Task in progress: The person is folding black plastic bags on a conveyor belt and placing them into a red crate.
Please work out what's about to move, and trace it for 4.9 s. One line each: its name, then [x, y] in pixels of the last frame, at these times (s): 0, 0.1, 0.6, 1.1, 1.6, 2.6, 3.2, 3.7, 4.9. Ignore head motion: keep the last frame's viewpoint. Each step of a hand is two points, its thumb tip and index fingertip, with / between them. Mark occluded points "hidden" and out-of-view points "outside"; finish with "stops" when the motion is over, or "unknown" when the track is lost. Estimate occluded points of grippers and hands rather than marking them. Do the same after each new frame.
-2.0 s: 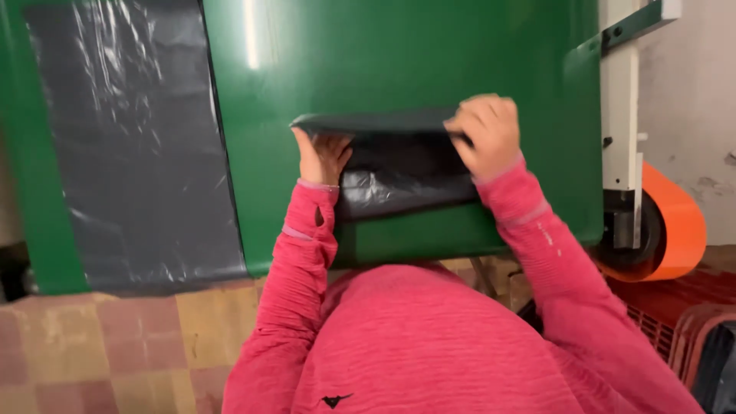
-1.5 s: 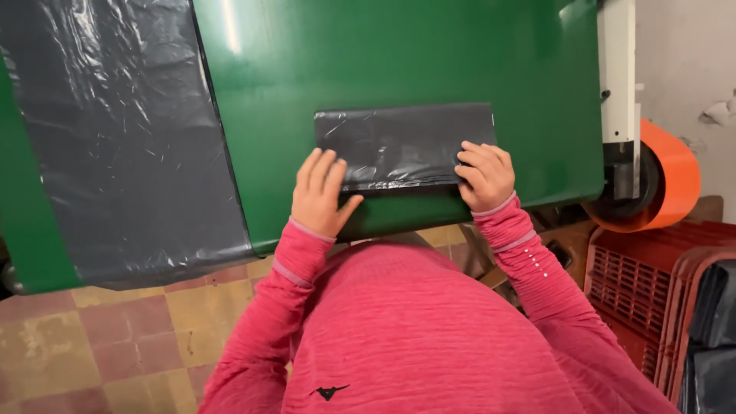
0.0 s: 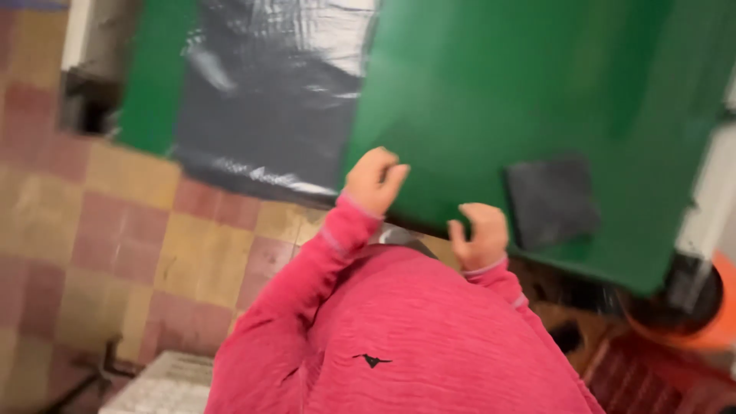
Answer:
black plastic bag: [552, 201] [552, 201] [552, 201] [552, 201] [552, 201] [552, 201] [552, 201] [552, 201] [650, 135]
black plastic bag: [276, 80] [276, 80] [295, 99] [333, 78] [334, 82] [388, 77] [408, 110] [445, 114] [633, 124]
left hand: [399, 167]/[390, 167] [305, 172]/[303, 176] [197, 177]/[201, 181] [248, 31]/[253, 25] [278, 16]/outside [332, 93]/[323, 56] [376, 75]/[382, 102] [444, 87]/[431, 78] [652, 112]/[643, 92]
right hand: [456, 221]/[466, 208] [389, 220]/[384, 202] [322, 204]/[296, 186] [400, 89]/[405, 86] [392, 27]/[403, 0] [436, 117]/[433, 100] [423, 145]/[420, 132] [461, 138]/[458, 135] [693, 142]/outside

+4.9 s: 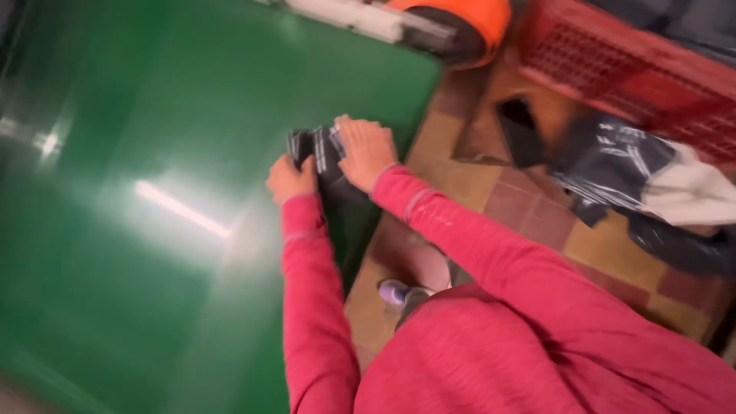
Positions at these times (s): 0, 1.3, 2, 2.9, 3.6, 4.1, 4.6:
black plastic bag: [333, 168] outside hidden hidden hidden hidden hidden
black plastic bag: [324, 163] outside hidden hidden hidden hidden hidden
black plastic bag: hidden [195, 21] [195, 21] [397, 196] [387, 199] [387, 174] [398, 166]
left hand: [313, 159]/[292, 159] [426, 218]/[415, 210] [437, 230]/[418, 210] [308, 216]/[297, 218] [332, 226]/[321, 222] [308, 237]/[327, 202] [379, 218]/[333, 217]
right hand: [344, 161]/[343, 117] outside [477, 190]/[452, 159] [379, 118]/[373, 107] [345, 136]/[335, 126] [441, 138]/[432, 140] [458, 138]/[449, 135]

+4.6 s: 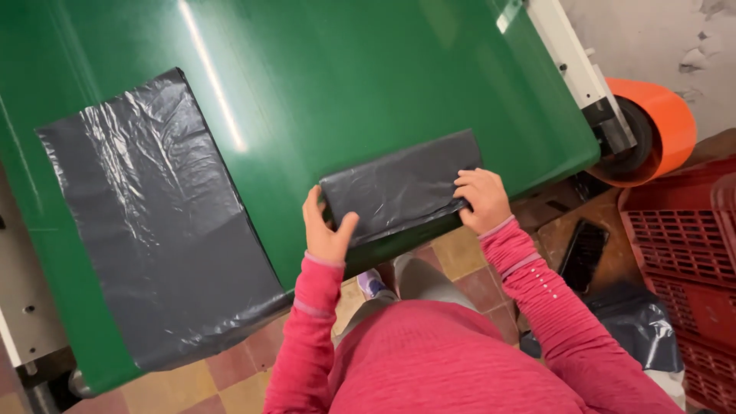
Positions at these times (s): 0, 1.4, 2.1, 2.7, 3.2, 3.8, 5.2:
black plastic bag: [403, 187] [400, 220] stops
black plastic bag: [161, 224] [161, 224] [159, 258] [215, 241] [301, 210] [273, 234] [312, 246]
left hand: [355, 218]/[317, 189] [261, 277]/[253, 285] [109, 412]/outside [90, 265]/[79, 259] [216, 237]/[213, 230] [163, 252]/[188, 241] [244, 266]/[256, 279]
right hand: [465, 201]/[461, 193] [375, 284]/[377, 274] [245, 346]/[221, 346] [212, 201]/[213, 190] [293, 174]/[295, 154] [278, 272]/[269, 272] [329, 278]/[325, 274]

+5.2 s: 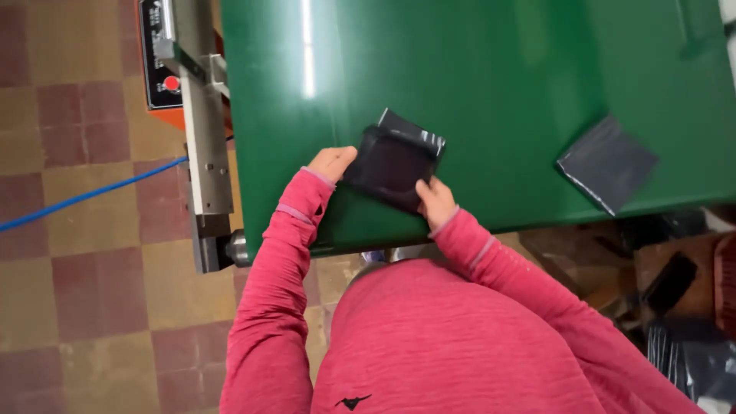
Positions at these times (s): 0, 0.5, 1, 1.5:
black plastic bag: [607, 164] [607, 164] [635, 106] [639, 123]
black plastic bag: [394, 161] [398, 158] [607, 107] [598, 125]
left hand: [353, 148]/[356, 167] [382, 150]/[368, 143] [575, 89]/[553, 84] [574, 108]/[562, 97]
right hand: [418, 182]/[413, 179] [412, 169]/[411, 166] [619, 111]/[661, 90] [603, 113]/[650, 64]

